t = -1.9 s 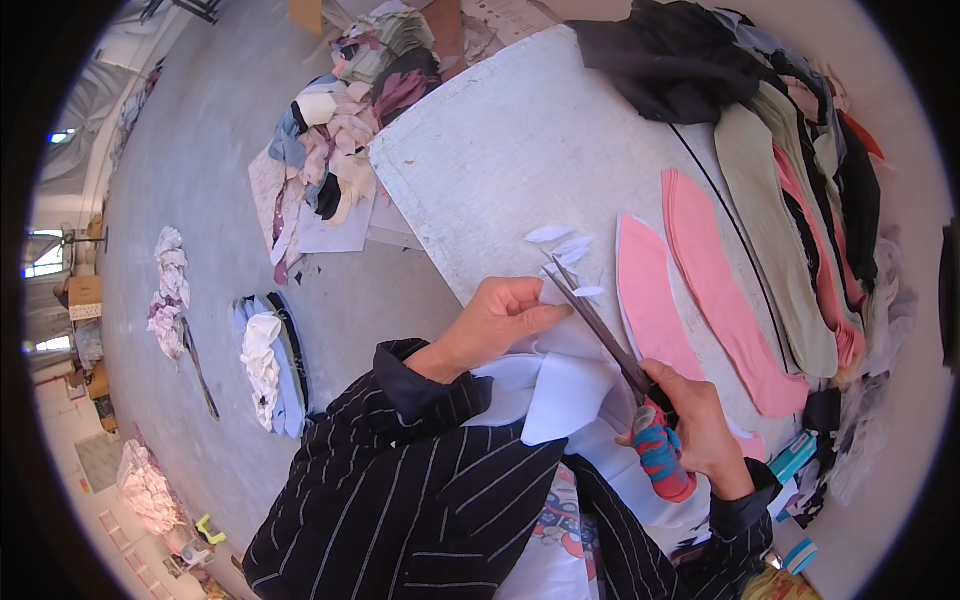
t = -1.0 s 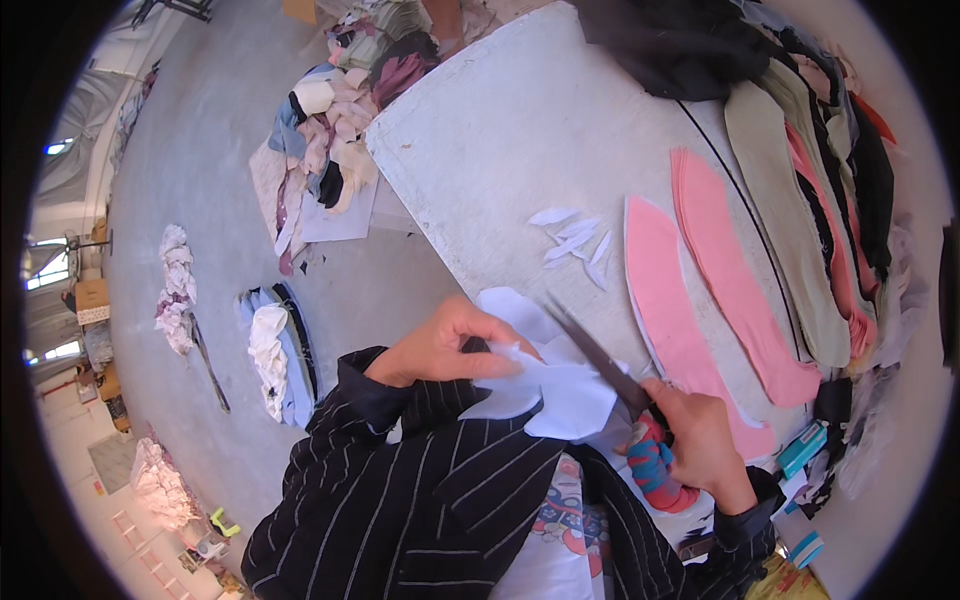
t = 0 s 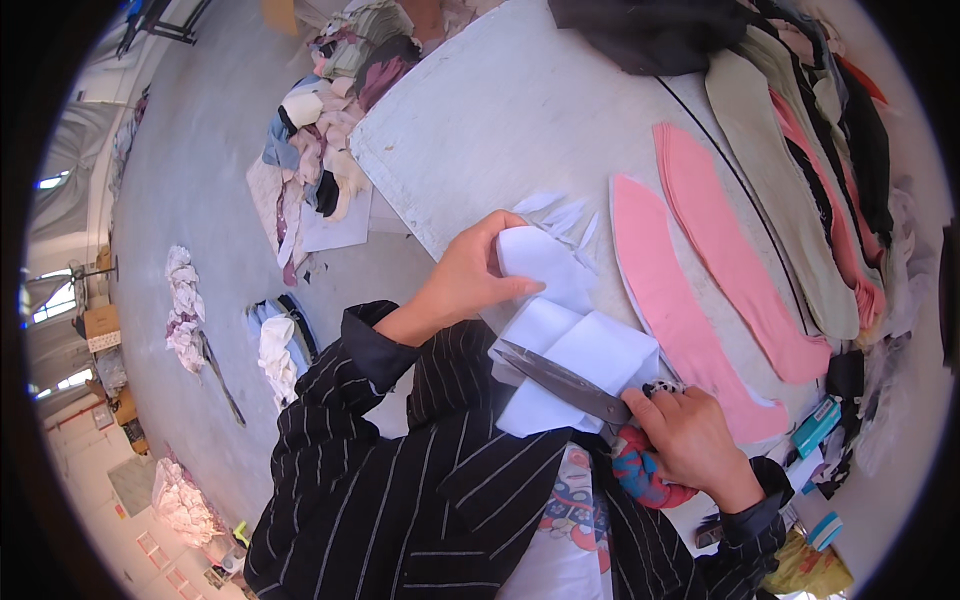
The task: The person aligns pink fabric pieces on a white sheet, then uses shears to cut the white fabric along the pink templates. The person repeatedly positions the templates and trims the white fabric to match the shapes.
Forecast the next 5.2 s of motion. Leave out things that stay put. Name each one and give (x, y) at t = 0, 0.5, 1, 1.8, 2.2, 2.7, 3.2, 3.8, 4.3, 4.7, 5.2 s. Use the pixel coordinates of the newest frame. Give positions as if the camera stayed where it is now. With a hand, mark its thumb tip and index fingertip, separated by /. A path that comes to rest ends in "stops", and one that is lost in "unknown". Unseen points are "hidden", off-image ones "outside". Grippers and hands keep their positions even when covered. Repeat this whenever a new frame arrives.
shears with red and blue wrapped handles: (615, 412) (612, 403) (604, 402) (621, 388) (648, 355) (640, 342) stops
left hand: (544, 287)/(533, 236) (540, 291)/(544, 253) (529, 277)/(527, 219) (542, 272)/(542, 235) (532, 256)/(546, 242) (537, 254)/(558, 240) (546, 255)/(560, 240) (561, 254)/(571, 247) (554, 255)/(575, 245) (565, 261)/(584, 249) (558, 257)/(582, 255)
right hand: (644, 439)/(629, 392) (637, 426)/(623, 385) (634, 421)/(618, 384) (653, 421)/(633, 367) (637, 407)/(656, 334) (629, 384)/(644, 316) (628, 382)/(643, 317) (627, 375)/(644, 312) (629, 386)/(640, 324) (625, 382)/(639, 313) (626, 391)/(637, 331)

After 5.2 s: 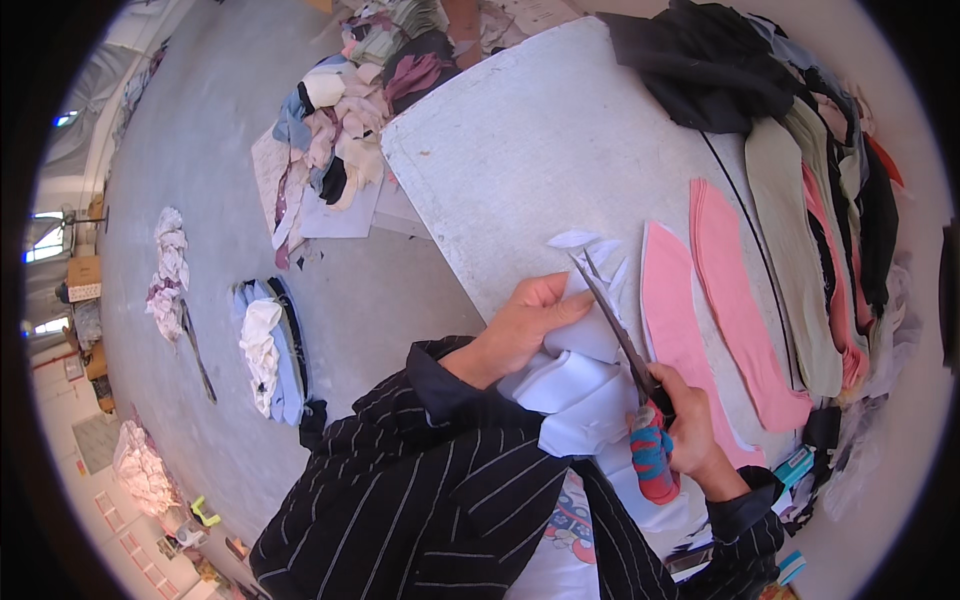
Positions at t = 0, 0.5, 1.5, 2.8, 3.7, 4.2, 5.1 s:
shears with red and blue wrapped handles: (643, 384) (650, 382) (652, 374) (644, 384) (643, 384) (648, 380) (649, 365)
left hand: (585, 296)/(605, 295) (593, 293)/(605, 292) (599, 290)/(604, 301) (581, 283)/(598, 265) (592, 298)/(605, 291) (595, 303)/(612, 296) (586, 298)/(600, 294)

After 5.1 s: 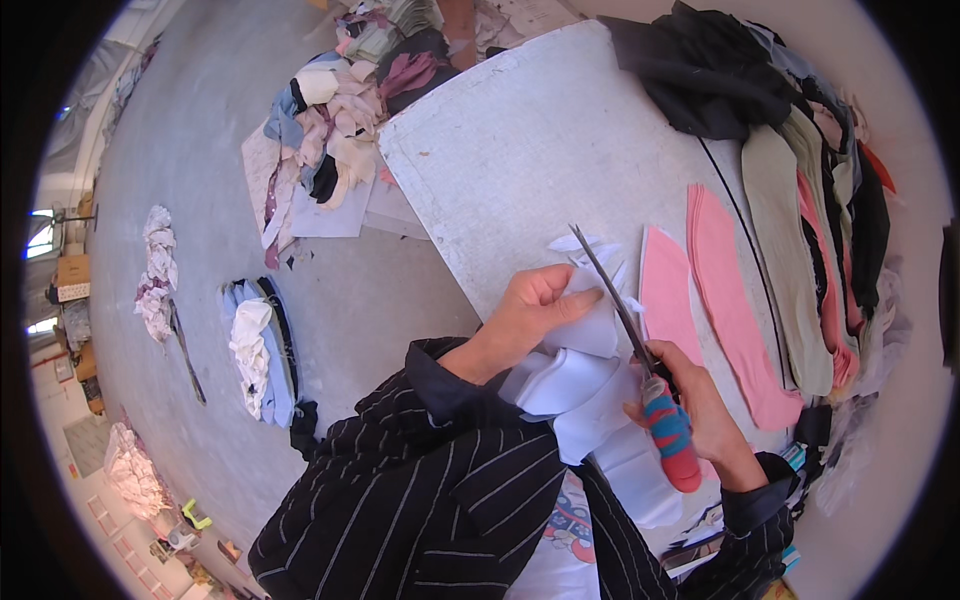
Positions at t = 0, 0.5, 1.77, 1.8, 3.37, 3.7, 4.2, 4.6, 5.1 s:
shears with red and blue wrapped handles: (648, 367) (639, 377) (644, 391) (644, 394) (692, 548) (706, 515) (719, 515) stops
stack of white fabric pieces: (594, 408) (589, 406) (581, 398) (580, 399) (596, 414) (574, 396) (583, 387) (583, 382) (587, 415)
left hand: (586, 301)/(599, 297) (593, 299)/(602, 300) (499, 362)/(490, 365) (498, 368)/(488, 373) (524, 361)/(569, 350) (504, 304)/(525, 283) (491, 282)/(533, 234) (530, 373)/(583, 357) (520, 335)/(585, 316)
right hand: (625, 413)/(638, 359) (614, 420)/(639, 360) (621, 436)/(650, 373) (621, 438)/(650, 375) (682, 550)/(705, 549) (700, 526)/(727, 518) (605, 489)/(652, 459) (596, 461)/(633, 422) (621, 483)/(621, 460)

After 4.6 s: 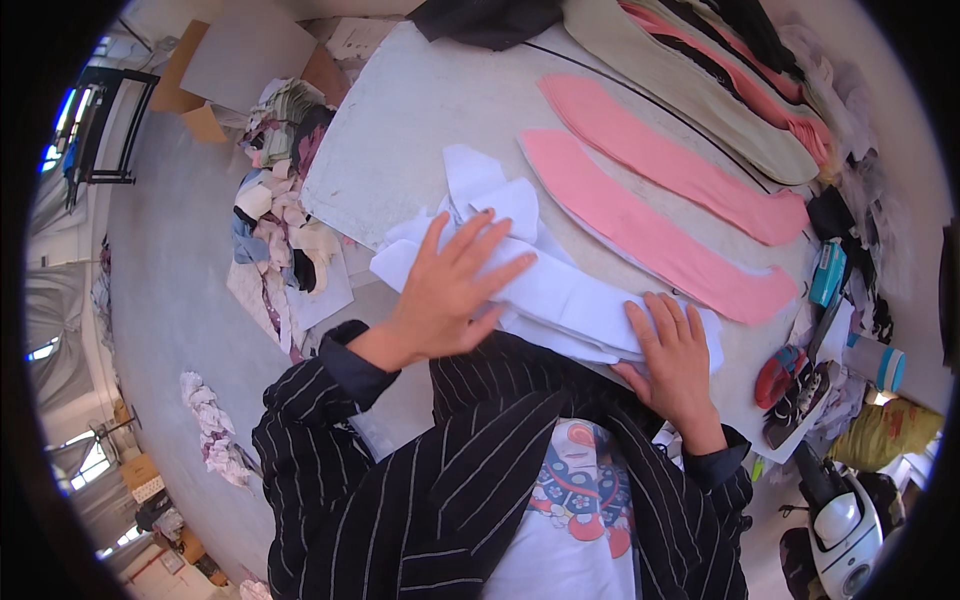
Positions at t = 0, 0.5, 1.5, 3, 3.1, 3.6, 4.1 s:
stack of white fabric pieces: (552, 292) (572, 319) (601, 348) (603, 325) stops
left hand: (496, 308)/(524, 265) (460, 277)/(488, 225) (543, 344)/(581, 316) (513, 280)/(554, 262) (511, 304)/(554, 267) (513, 337)/(505, 307) (513, 332)/(509, 308)
right hand: (625, 366)/(629, 307) (666, 376)/(648, 352) (663, 405)/(659, 360) (670, 398)/(679, 352) stops

